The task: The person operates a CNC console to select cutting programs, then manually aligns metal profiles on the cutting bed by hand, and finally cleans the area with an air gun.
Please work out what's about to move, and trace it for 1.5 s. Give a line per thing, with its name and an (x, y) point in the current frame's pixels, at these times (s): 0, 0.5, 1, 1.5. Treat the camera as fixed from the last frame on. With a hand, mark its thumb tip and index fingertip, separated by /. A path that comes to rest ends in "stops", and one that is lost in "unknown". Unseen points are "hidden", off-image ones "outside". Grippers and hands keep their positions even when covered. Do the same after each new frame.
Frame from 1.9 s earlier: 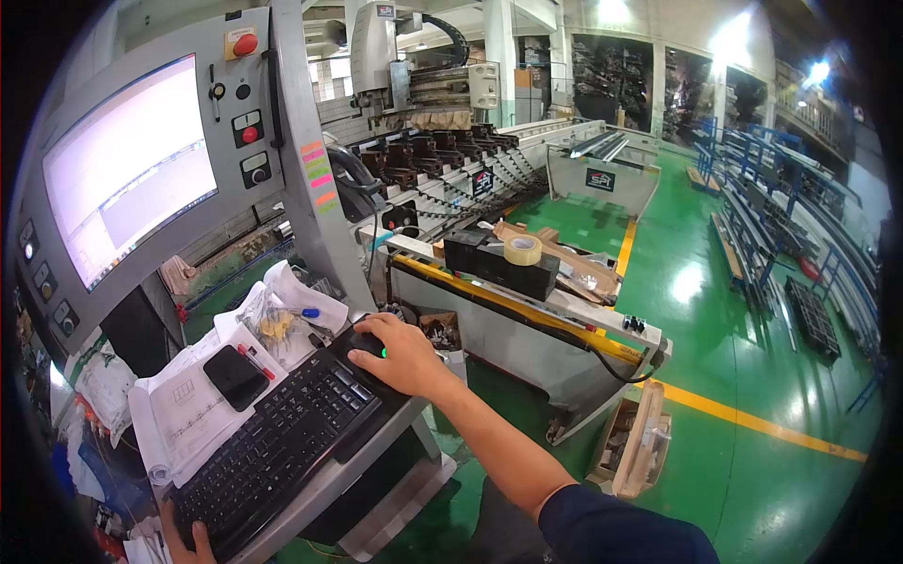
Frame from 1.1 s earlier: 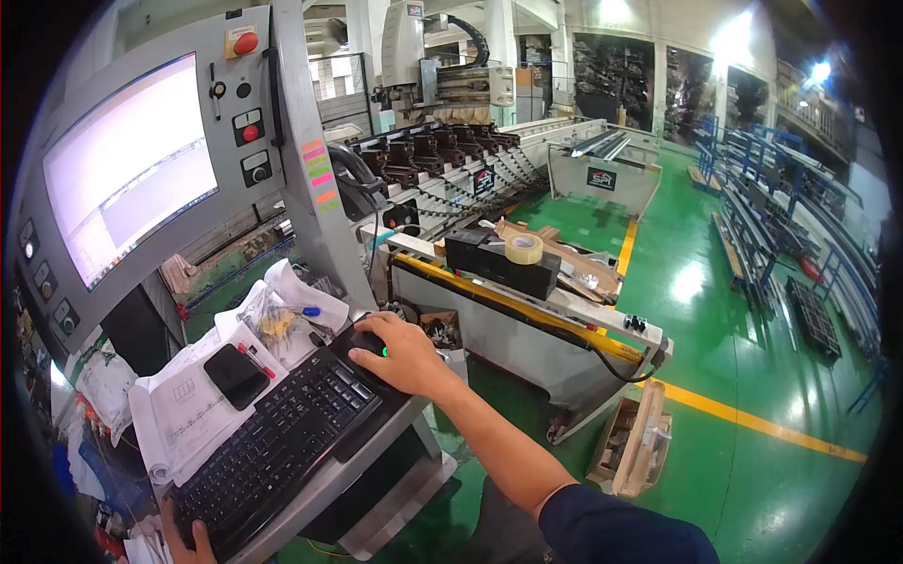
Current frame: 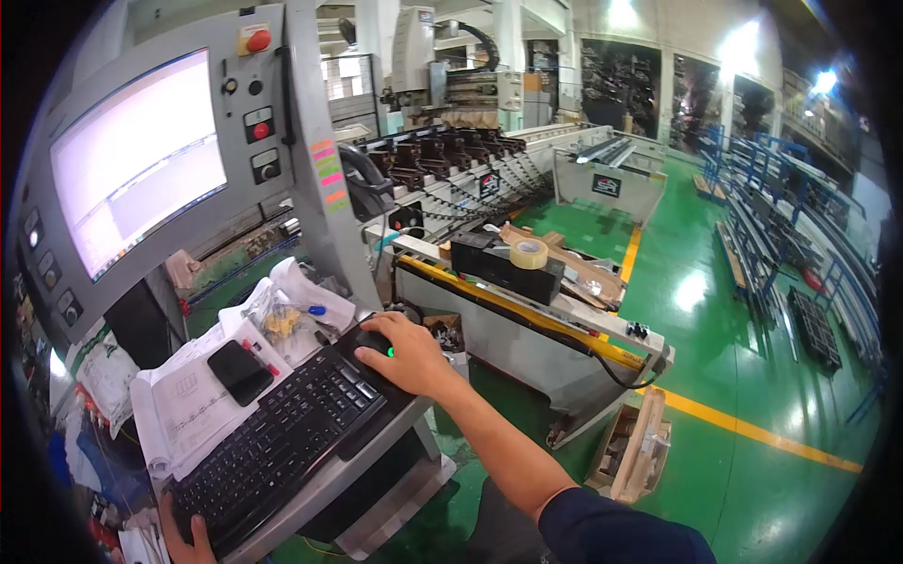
right hand: (363, 352)/(369, 325) (369, 363)/(362, 331) (367, 368)/(353, 337) (372, 362)/(358, 330)

